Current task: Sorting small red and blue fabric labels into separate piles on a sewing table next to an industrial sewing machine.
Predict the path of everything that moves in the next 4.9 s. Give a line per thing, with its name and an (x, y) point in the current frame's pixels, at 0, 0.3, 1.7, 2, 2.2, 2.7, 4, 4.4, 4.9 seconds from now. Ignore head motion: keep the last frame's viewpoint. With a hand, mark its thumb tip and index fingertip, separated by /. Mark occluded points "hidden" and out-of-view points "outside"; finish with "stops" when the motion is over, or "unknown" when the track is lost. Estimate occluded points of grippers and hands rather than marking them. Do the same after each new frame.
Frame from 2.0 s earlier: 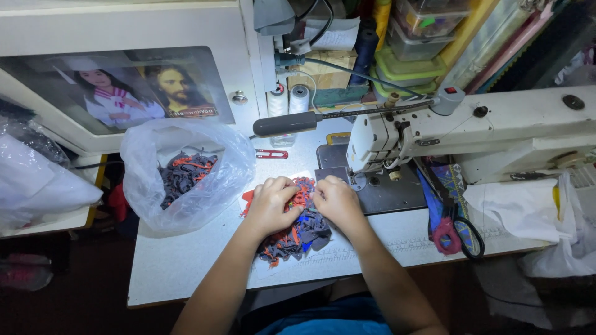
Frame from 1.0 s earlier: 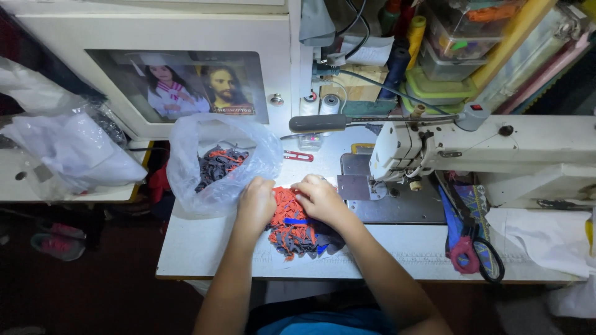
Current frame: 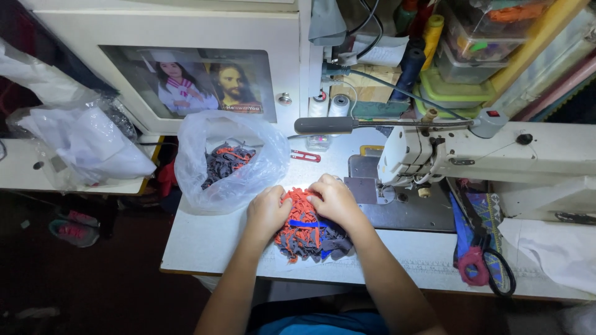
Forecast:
left hand: (290, 201)/(283, 202) (283, 197)/(277, 200) (283, 193)/(281, 195) (273, 190)/(277, 179) (257, 195)/(262, 183) (280, 224)/(278, 223) (277, 202)/(279, 196) (280, 200)/(279, 188) (324, 214)/(314, 189)
right hand: (310, 198)/(310, 192) (312, 192)/(315, 191) (319, 187)/(310, 183) (312, 197)/(305, 196) (309, 200)/(303, 196) (290, 217)/(290, 215) (292, 223)/(289, 221) (345, 183)/(336, 176) (339, 201)/(332, 193)

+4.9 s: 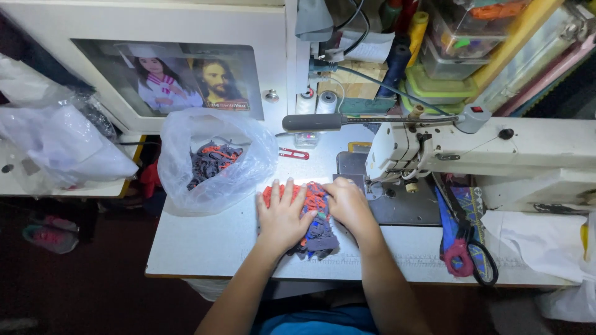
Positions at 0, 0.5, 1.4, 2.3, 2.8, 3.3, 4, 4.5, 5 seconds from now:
pile of orange, gray and blue fabric scraps: (305, 219) (293, 219) (267, 214) (274, 215) (273, 214) (294, 220) stops
small bunch of dark gray fabric scraps: hidden hidden hidden (210, 151) (220, 137) (296, 215) (285, 247) (283, 244) (279, 241)
left hand: (315, 212)/(304, 187) (321, 214)/(314, 191) (313, 220)/(310, 199) (317, 225)/(318, 203) (317, 216)/(315, 202) (260, 206)/(267, 194) (291, 257)/(286, 239) (265, 229)/(267, 225) (270, 238)/(274, 226)
right hand: (329, 198)/(322, 190) (327, 200)/(322, 189) (207, 149)/(205, 151) (214, 143)/(204, 140) (213, 125)/(206, 121) (289, 215)/(285, 212) (296, 248)/(298, 248) (306, 240)/(302, 233) (285, 252)/(290, 249)

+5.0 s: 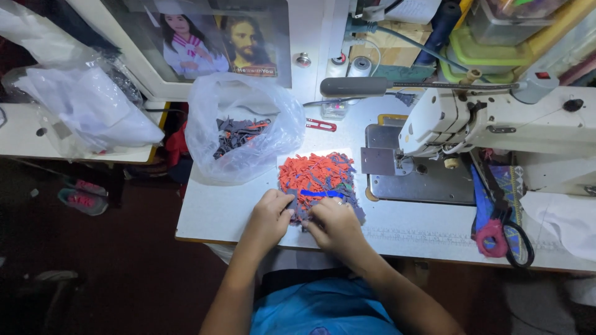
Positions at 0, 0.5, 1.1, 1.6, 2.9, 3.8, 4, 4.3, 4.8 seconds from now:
left hand: (291, 209)/(295, 197) (285, 208)/(282, 195) (296, 206)/(285, 190) (290, 207)/(299, 196) (313, 223)/(309, 214) (345, 210)/(350, 189) (326, 201)/(332, 188) (346, 223)/(337, 217) (339, 224)/(334, 221)
right hand: (306, 223)/(311, 220) (317, 218)/(315, 219) (310, 226)/(303, 228) (335, 212)/(335, 204) (339, 220)/(341, 213) (369, 184)/(365, 172) (364, 201)/(369, 199) (362, 221)/(363, 208) (363, 230)/(370, 229)

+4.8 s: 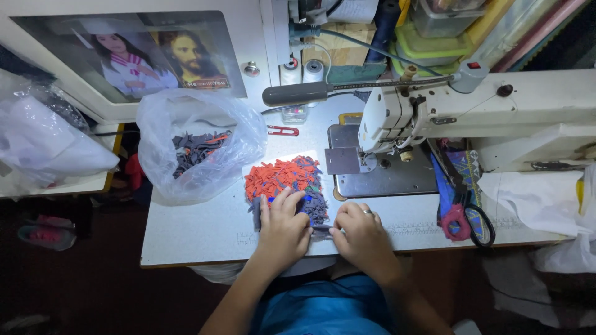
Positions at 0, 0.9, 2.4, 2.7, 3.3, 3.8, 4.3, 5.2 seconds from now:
pile of orange, gray and blue fabric scraps: (287, 193) (287, 196) (286, 196) (287, 194) (286, 194) (287, 202) stops
wide gray fabric strip: (321, 228) (305, 222) (294, 224) hidden hidden hidden (299, 229) (299, 229)
left hand: (309, 230)/(303, 227) (296, 228)/(291, 224) (276, 235)/(265, 216) (257, 220)/(253, 208) (265, 205)/(259, 212) (246, 194)/(249, 191) (246, 180)/(257, 175) (248, 188)/(250, 179)
right hand: (333, 232)/(340, 231) (316, 219)/(318, 218) (299, 230)/(302, 222) (276, 226)/(276, 220) (277, 233)/(285, 191) (292, 213)/(293, 185) (268, 191)/(269, 173) (269, 188)/(261, 179)

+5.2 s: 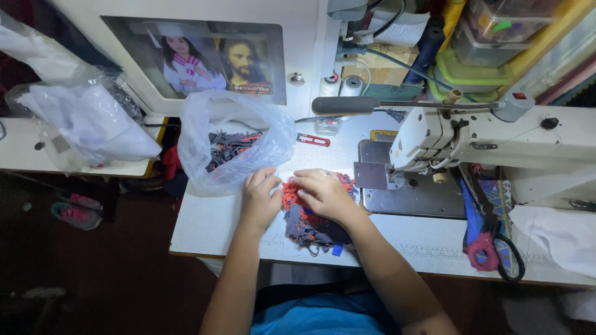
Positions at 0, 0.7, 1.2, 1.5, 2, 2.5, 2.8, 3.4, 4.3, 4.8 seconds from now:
wide gray fabric strip: (322, 237) (322, 237) (331, 236) (326, 237) (324, 238) (324, 239) (324, 238) (324, 237) (334, 234) (326, 226)
left hand: (277, 191)/(280, 183) (279, 193)/(283, 187) (286, 190)/(285, 184) (307, 236)/(303, 231) (288, 229)/(288, 225) (293, 216)/(290, 213) (293, 230)/(292, 226) (307, 239)/(303, 236) (326, 237)/(321, 235) (322, 238)/(320, 233)
right hand: (299, 193)/(292, 183) (300, 196)/(293, 191) (343, 253)/(343, 246) (338, 243)/(342, 242) (338, 242)/(341, 243) (332, 247)/(332, 237) (315, 242)/(315, 237) (337, 256)/(338, 248) (343, 245)/(343, 240) (334, 231)/(335, 229)

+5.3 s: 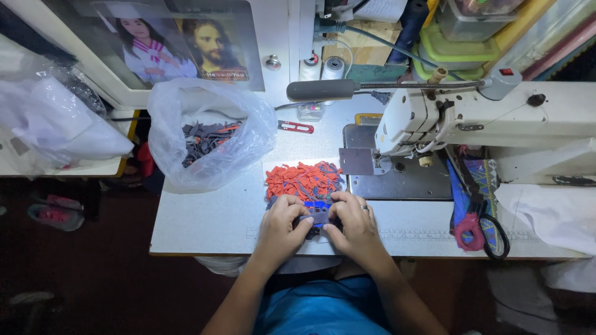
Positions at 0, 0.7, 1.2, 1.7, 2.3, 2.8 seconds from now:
pile of orange, gray and blue fabric scraps: (304, 196) (305, 198) (305, 201) (305, 201) (300, 206) (296, 207)
wide gray fabric strip: (319, 215) (318, 224) (313, 226) (313, 226) (313, 226) hidden
left hand: (311, 220)/(308, 218) (310, 227)/(307, 212) (275, 179)/(265, 156) (258, 178)/(258, 146) (246, 188)/(265, 152) (226, 185)/(247, 148)
right hand: (325, 227)/(332, 219) (351, 195)/(351, 176) (313, 198)/(328, 166) (344, 179)/(351, 158) (307, 200)/(308, 172) (280, 219)/(280, 184)

